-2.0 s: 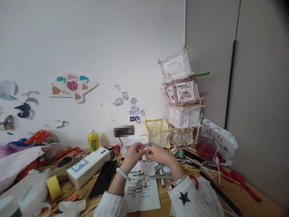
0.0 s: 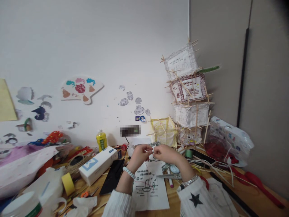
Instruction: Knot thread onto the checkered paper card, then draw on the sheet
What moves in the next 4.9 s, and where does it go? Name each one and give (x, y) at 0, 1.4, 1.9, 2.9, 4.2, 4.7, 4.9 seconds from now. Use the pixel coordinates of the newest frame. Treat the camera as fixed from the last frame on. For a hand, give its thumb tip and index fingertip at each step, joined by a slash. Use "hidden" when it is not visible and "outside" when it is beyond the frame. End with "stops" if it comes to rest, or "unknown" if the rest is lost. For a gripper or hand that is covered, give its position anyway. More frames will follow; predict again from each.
thin sewing thread: (152, 152) (151, 152) (152, 153) (152, 154) (154, 150) (156, 145) (155, 143)
left hand: (152, 152)/(153, 151) (154, 148)/(151, 151) (154, 148)/(150, 152) (155, 152)/(153, 155) (151, 150)/(147, 155) (143, 147)/(138, 153) (139, 142)/(134, 148)
right hand: (155, 155)/(158, 158) (152, 155)/(158, 160) (153, 156)/(157, 160) (154, 156)/(157, 159) (160, 149)/(162, 151) (174, 142)/(173, 143) (171, 141)/(173, 143)

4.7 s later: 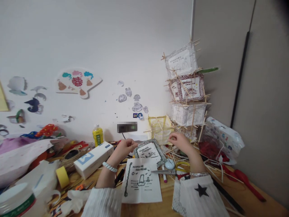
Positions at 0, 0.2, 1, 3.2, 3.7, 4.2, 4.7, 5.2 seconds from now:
thin sewing thread: (153, 142) (151, 140) (152, 141) (79, 137) (133, 141) (147, 147) (152, 147) (146, 135)
left hand: (139, 143)/(134, 149) (136, 138)/(131, 144) (115, 142)/(111, 147) unknown
right hand: (169, 140)/(169, 140) (167, 138)/(169, 141) (191, 137)/(191, 137) (169, 160)/(173, 163) (180, 141)/(182, 147) (224, 141)/(225, 147) (239, 142)/(240, 143) (167, 132)/(161, 136)

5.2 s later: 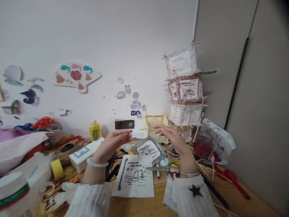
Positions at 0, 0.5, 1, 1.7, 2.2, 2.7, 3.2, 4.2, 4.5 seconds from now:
thin sewing thread: (142, 132) (147, 137) (147, 143) (145, 139) (143, 136) (146, 133) (140, 130) (140, 141) (143, 139)
left hand: (129, 135)/(131, 132) (145, 141)/(148, 141) (152, 145)/(150, 150) (139, 130)/(143, 131) (141, 131)/(146, 136) (142, 135)/(147, 144) (123, 126)/(125, 135) (130, 138)/(128, 145) (133, 148)/(138, 138)
right hand: (163, 130)/(157, 134) (153, 128)/(146, 126) (144, 132)/(136, 132) (148, 145)/(149, 148) (144, 133)/(143, 141) (148, 128)/(144, 136) (158, 125)/(157, 128) (152, 146)/(151, 147) (149, 139)/(148, 143)

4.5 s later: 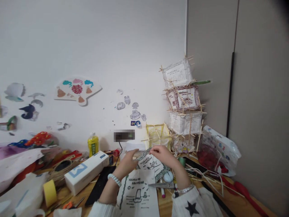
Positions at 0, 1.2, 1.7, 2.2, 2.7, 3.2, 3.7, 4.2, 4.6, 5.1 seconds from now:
thin sewing thread: (144, 151) (148, 152) (149, 151) (148, 150) (148, 149) (143, 155) (142, 155) (142, 154) (142, 155) (142, 157)
left hand: (135, 161)/(139, 150) (146, 152)/(147, 159) (146, 157)/(148, 156) (141, 152)/(144, 151) (140, 149)/(144, 151) (139, 148)/(145, 151) (141, 148)/(147, 154) (140, 149)/(145, 152) (138, 148)/(146, 154) (137, 149)/(147, 154)
right hand: (151, 151)/(150, 155) (155, 145)/(153, 148) (157, 142)/(153, 146) (159, 142)/(156, 146) (159, 142)/(158, 145) (149, 158)/(147, 152) (145, 159)/(144, 160) (144, 159)/(144, 160) (146, 160)/(146, 161) (147, 162)/(145, 162)

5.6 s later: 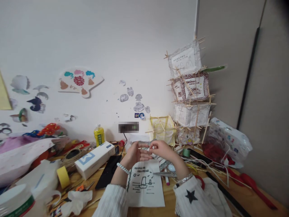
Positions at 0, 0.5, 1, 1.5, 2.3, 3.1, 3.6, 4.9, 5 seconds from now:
thin sewing thread: (145, 148) (149, 145) (151, 146) (151, 147) (150, 148) (147, 150) (146, 150) (150, 149) (150, 152)
left hand: (141, 143)/(150, 145) (145, 145)/(145, 137) (151, 152)/(154, 150) (152, 148)/(152, 150) (150, 149)/(149, 150) (145, 145)/(143, 145) (142, 144)/(141, 144) (150, 148)/(145, 145) (150, 152)/(146, 146)
right hand: (150, 151)/(150, 152) (152, 148)/(152, 149) (152, 147)/(152, 148) (152, 148)/(152, 149) (152, 148)/(151, 148) (152, 153)/(151, 154) (152, 155)/(152, 157) (154, 154)/(152, 155) (154, 153)/(152, 155)

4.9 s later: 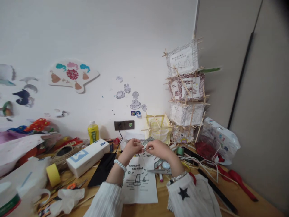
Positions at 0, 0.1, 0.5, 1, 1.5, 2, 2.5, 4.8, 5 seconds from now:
thin sewing thread: (144, 148) (144, 150) (143, 151) (144, 147) (143, 143) (145, 140) (149, 138) (143, 142) (126, 151)
left hand: (144, 147)/(139, 143) (144, 150)/(140, 145) (144, 148)/(142, 153) (143, 142)/(141, 147) (143, 139)/(141, 142) (143, 136)/(141, 134) (147, 137)/(147, 140) unknown
right hand: (148, 152)/(146, 154) (148, 151)/(146, 153) (147, 151)/(145, 154) (146, 150)/(147, 150) (146, 145)/(148, 150) (147, 141)/(155, 145) (150, 138)/(158, 143) (176, 137)/(175, 142) (148, 169)/(146, 166)

